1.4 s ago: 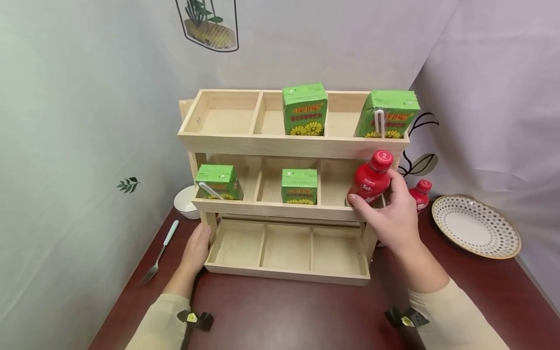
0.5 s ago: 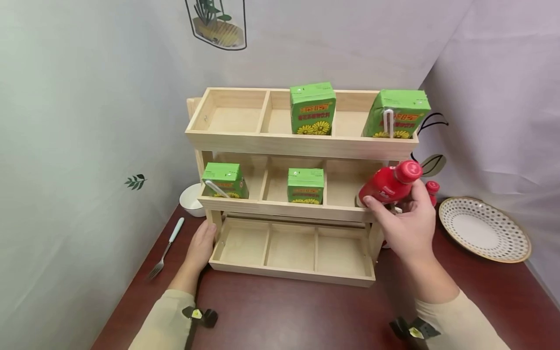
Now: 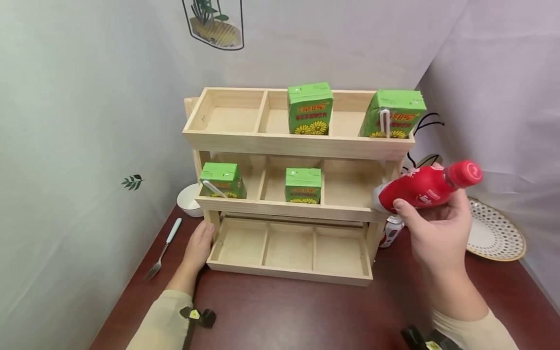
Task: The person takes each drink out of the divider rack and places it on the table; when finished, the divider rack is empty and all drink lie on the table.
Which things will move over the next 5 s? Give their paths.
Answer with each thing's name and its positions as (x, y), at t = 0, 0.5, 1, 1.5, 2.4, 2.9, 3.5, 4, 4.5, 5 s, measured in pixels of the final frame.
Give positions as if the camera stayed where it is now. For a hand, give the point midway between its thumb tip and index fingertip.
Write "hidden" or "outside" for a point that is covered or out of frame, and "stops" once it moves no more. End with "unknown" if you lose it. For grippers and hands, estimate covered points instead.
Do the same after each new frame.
red drink bottle: (424, 189) (448, 208) (456, 217) (449, 218) (428, 227) (427, 227) stops
right hand: (416, 186) (441, 206) (450, 216) (446, 217) (428, 226) (424, 227) (418, 229) (422, 229) (445, 219) (451, 212)

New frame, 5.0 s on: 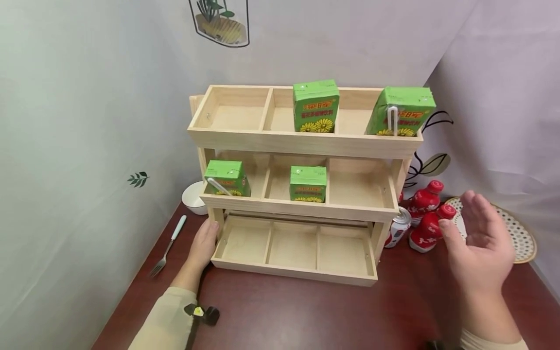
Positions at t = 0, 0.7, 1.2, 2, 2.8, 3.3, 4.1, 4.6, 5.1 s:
green drink carton: (308, 185) (308, 185) (308, 185) (309, 184) (314, 185) (335, 217) (378, 282) (396, 293) (405, 280)
right hand: (460, 212) (348, 197) (315, 180) (304, 186) (309, 185) (334, 213) (379, 277) (398, 285) (406, 274)

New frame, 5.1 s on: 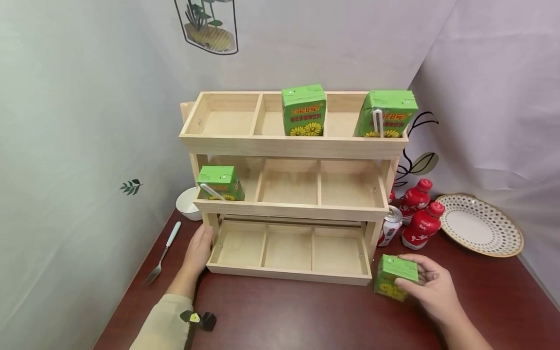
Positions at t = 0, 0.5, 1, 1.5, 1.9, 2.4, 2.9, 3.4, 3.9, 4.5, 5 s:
green drink carton: (396, 277) (396, 267) (394, 264) (396, 262) stops
right hand: (399, 272) (400, 263) (397, 260) (399, 258) (404, 254) (402, 247) (378, 227) (316, 218) (277, 195) (245, 190) (224, 184)

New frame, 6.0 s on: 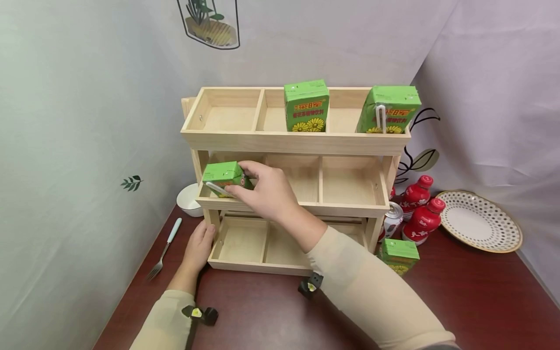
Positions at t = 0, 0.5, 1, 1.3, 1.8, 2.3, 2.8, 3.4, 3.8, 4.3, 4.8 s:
green drink carton with straw: (225, 179) (229, 181) (253, 210) (289, 226) (331, 266) (357, 295) (388, 304) (440, 294) (450, 283) (448, 272) (444, 264)
right hand: (223, 179) (230, 179) (256, 207) (292, 224) (335, 264) (362, 293) (395, 303) (449, 292) (462, 283) (458, 272) (451, 262)

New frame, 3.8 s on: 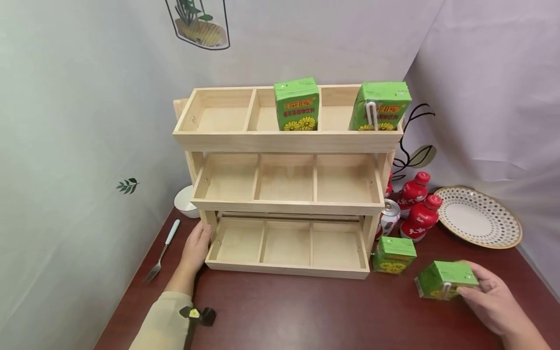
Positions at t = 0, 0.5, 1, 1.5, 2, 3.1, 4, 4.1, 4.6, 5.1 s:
green drink carton with straw: (445, 281) (443, 270) (439, 262) (437, 258) stops
right hand: (459, 280) (456, 269) (448, 259) (446, 255) (454, 253) (458, 188) (413, 102) (408, 98) (387, 100) (388, 100)

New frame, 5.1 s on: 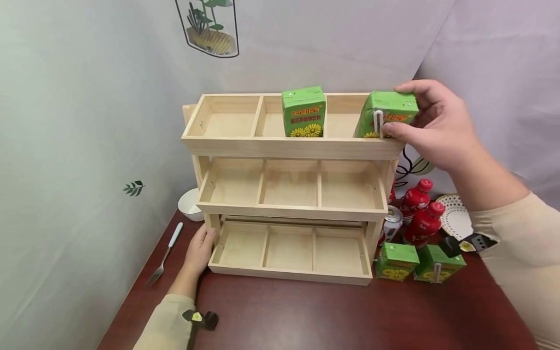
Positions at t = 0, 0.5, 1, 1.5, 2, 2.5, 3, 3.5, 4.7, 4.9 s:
green drink carton with straw: (387, 115) (406, 102) (450, 124) (485, 187) (507, 235) (510, 257) (487, 272) (479, 269) stops
right hand: (393, 108) (422, 88) (472, 109) (505, 177) (527, 224) (530, 252) (508, 272) (498, 269) (510, 248) (504, 237)

